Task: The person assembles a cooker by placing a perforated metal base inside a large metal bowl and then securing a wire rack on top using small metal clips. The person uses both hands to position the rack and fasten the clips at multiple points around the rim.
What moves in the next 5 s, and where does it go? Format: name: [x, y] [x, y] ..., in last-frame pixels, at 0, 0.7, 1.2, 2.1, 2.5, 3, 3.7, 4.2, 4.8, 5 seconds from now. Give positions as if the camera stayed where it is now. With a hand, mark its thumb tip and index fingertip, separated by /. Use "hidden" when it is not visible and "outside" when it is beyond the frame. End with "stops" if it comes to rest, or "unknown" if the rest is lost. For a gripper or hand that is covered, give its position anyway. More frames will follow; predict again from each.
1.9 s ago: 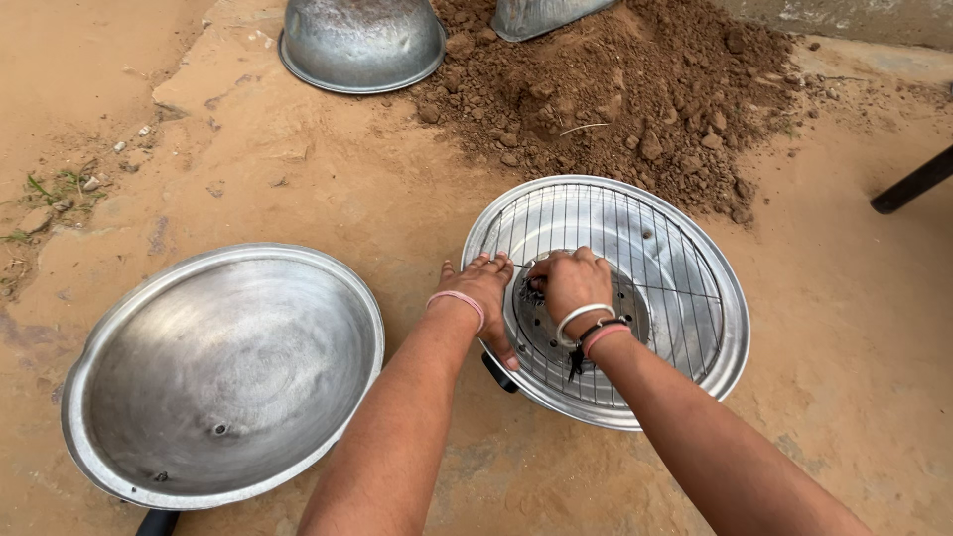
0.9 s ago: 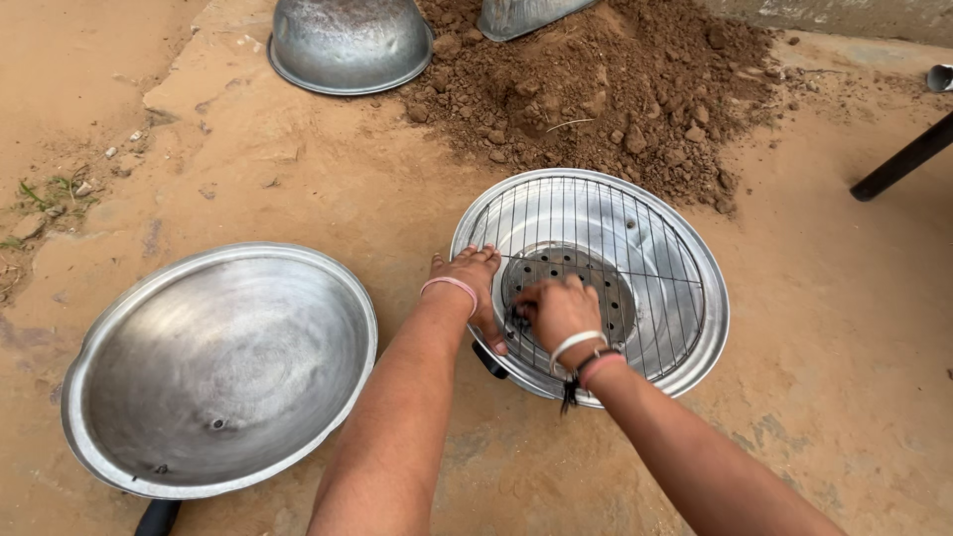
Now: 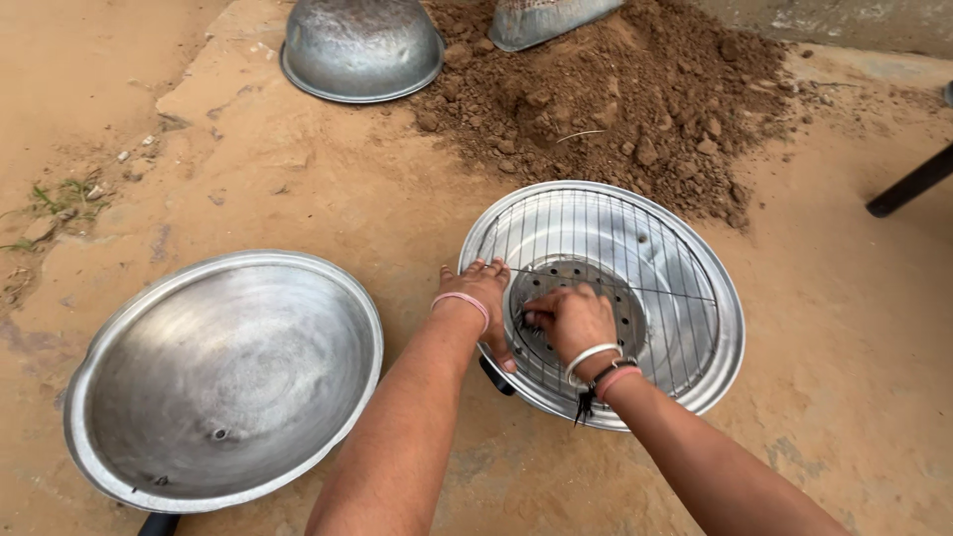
small black scouring pad: [527, 322] [529, 284] [528, 276] [510, 302] [510, 314] [509, 330] [513, 351] [513, 278] [516, 346] [512, 334]
right hand: [532, 313]/[530, 308] [531, 281]/[528, 276] [534, 275]/[534, 268] [523, 296]/[519, 290] [525, 304]/[517, 303] [522, 326]/[512, 324] [519, 349]/[514, 347] [530, 273]/[517, 268] [516, 348]/[511, 340] [516, 333]/[508, 324]

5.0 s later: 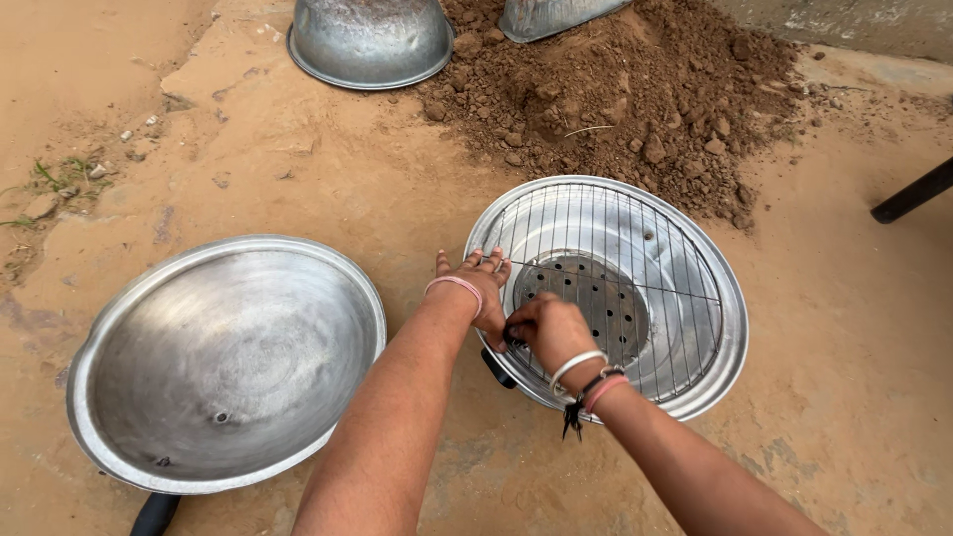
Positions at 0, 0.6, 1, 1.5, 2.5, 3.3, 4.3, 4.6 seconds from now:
small black scouring pad: [515, 333] [515, 294] [518, 349] [521, 272] [551, 285] [561, 258] [544, 248] [529, 262]
left hand: [500, 354]/[510, 262] [505, 353]/[511, 263] [505, 357]/[511, 263] [505, 354]/[512, 263] [540, 331]/[540, 237] [552, 258]/[558, 243] [557, 271]/[518, 230] [549, 376]/[483, 256]
right hand: [519, 332]/[511, 323] [526, 288]/[522, 285] [522, 342]/[514, 338] [529, 266]/[523, 263] [563, 284]/[558, 280] [575, 253]/[563, 237] [549, 259]/[542, 247] [537, 260]/[526, 255]

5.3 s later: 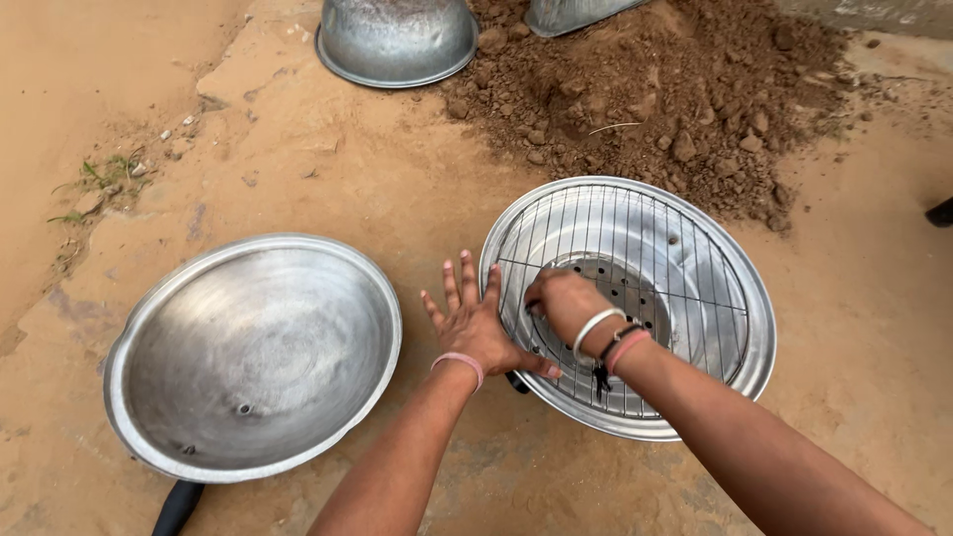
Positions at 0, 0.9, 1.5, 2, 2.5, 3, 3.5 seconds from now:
small black scouring pad: [535, 307] [533, 296] [538, 297] [525, 268] [525, 270] [523, 274] [523, 280]
left hand: [554, 381]/[492, 262] [539, 385]/[488, 264] [540, 376]/[489, 262] stops
right hand: [540, 301]/[531, 300] [545, 298]/[529, 293] [542, 299]/[534, 294] [531, 273]/[524, 261] [530, 267]/[523, 264] [528, 274]/[523, 270] [527, 281]/[519, 276]

